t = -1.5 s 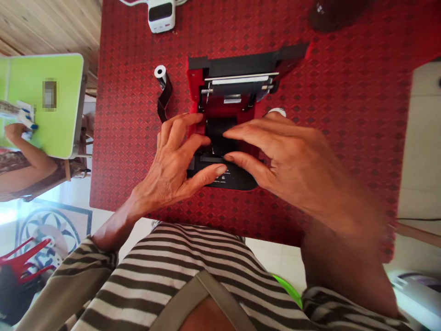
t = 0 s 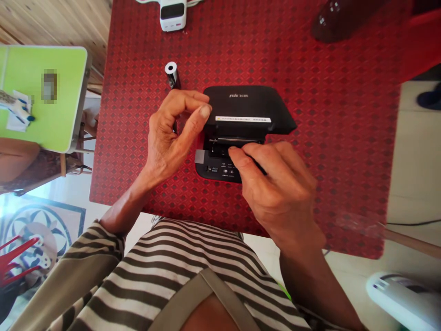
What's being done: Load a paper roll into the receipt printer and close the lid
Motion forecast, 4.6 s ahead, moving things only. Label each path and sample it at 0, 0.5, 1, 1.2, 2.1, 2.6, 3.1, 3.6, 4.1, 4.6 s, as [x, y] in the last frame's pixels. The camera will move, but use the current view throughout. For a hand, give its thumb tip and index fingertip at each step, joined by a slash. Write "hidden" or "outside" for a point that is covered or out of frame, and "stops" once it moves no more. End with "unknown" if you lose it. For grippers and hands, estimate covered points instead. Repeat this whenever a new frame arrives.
black paper roll with white ends: hidden hidden hidden hidden hidden [229, 139] [229, 139] [227, 133] [300, 126] [278, 162]
left hand: [210, 119]/[209, 117] [206, 140]/[197, 113] [208, 142]/[203, 114] [209, 142]/[203, 115] [201, 155]/[202, 121] [204, 154]/[202, 124] [202, 159]/[197, 126] [204, 158]/[200, 127] [202, 160]/[198, 126] [199, 156]/[198, 124]
right hand: [242, 158]/[222, 154] [241, 167]/[219, 159] [266, 158]/[248, 129] [266, 161]/[252, 129] [258, 185]/[254, 156] [258, 185]/[248, 165] [239, 134]/[227, 135] [227, 133]/[220, 134] [279, 136]/[272, 121] [262, 160]/[269, 155]

